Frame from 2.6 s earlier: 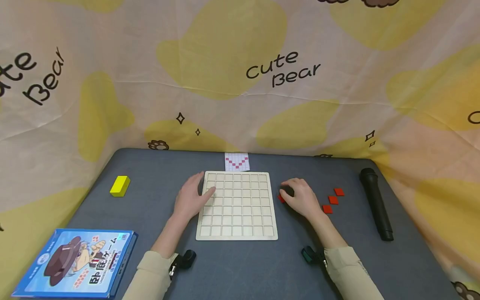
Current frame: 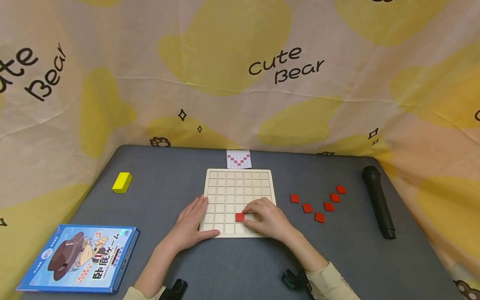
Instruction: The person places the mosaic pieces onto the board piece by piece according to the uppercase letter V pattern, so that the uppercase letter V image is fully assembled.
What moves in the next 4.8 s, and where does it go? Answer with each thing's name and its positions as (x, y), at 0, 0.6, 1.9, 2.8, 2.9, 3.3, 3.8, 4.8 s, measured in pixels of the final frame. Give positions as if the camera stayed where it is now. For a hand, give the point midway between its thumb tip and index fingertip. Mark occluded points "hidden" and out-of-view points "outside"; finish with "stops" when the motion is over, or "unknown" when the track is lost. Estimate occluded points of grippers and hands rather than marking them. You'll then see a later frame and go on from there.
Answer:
red square mosaic tile: (295, 198) hidden (277, 198) (233, 207) (232, 207) stops
right hand: (241, 219) (276, 201) (277, 201) (233, 209) (232, 210) (231, 209) (230, 209) (293, 204)

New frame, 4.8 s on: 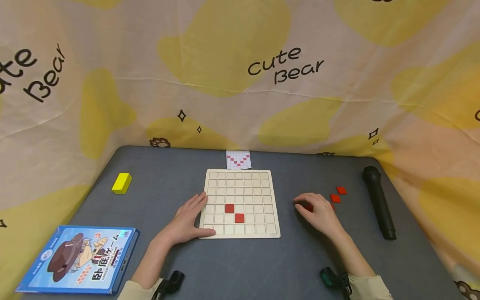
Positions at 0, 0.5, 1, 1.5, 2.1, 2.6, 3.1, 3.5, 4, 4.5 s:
red square mosaic tile: (307, 209) (308, 209) (306, 209) (285, 204) (246, 202) (227, 199) (222, 199) stops
right hand: (293, 204) (308, 210) (308, 212) (285, 206) (246, 205) (227, 202) (222, 200) (222, 200) (244, 199) (278, 201)

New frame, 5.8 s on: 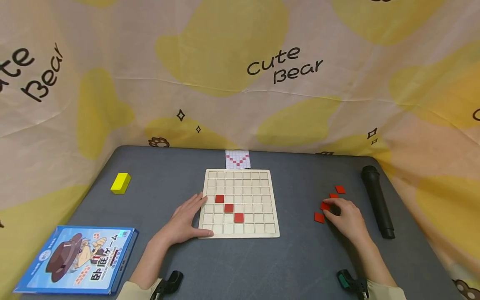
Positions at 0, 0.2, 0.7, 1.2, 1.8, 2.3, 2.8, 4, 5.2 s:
red square mosaic tile: (325, 207) (326, 207) (325, 207) (312, 203) (269, 195) (240, 193) (219, 192) (211, 190) (211, 190)
right hand: (322, 207) (324, 208) (324, 209) (311, 203) (267, 196) (238, 194) (217, 192) (224, 193) (293, 206)

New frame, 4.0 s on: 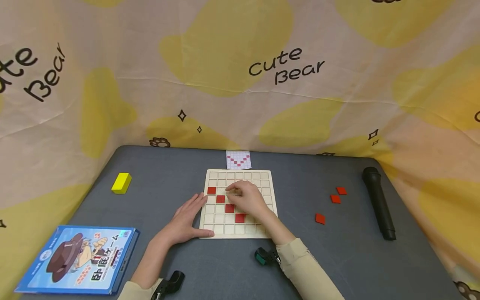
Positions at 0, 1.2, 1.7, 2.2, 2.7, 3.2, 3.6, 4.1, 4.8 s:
red square mosaic tile: (319, 218) (319, 218) (319, 218) (319, 217) (302, 211) (278, 207) (262, 209) (251, 208) (250, 208)
right hand: (225, 194) (294, 207) (313, 217) (316, 219) (299, 213) (275, 209) (258, 211) (247, 209) (260, 203)

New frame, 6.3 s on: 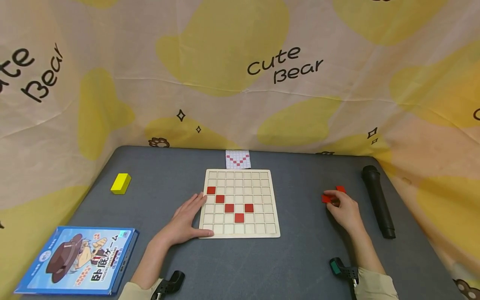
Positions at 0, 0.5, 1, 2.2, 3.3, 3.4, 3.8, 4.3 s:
red square mosaic tile: (327, 199) (317, 197) (288, 195) (258, 199) stops
red square mosaic tile: (341, 188) (341, 188) (341, 188) (341, 188) (338, 188) (338, 189) (325, 190) (319, 191)
right hand: (326, 198) (315, 197) (285, 195) (265, 194) (331, 186) (332, 186) (324, 190) (318, 191)

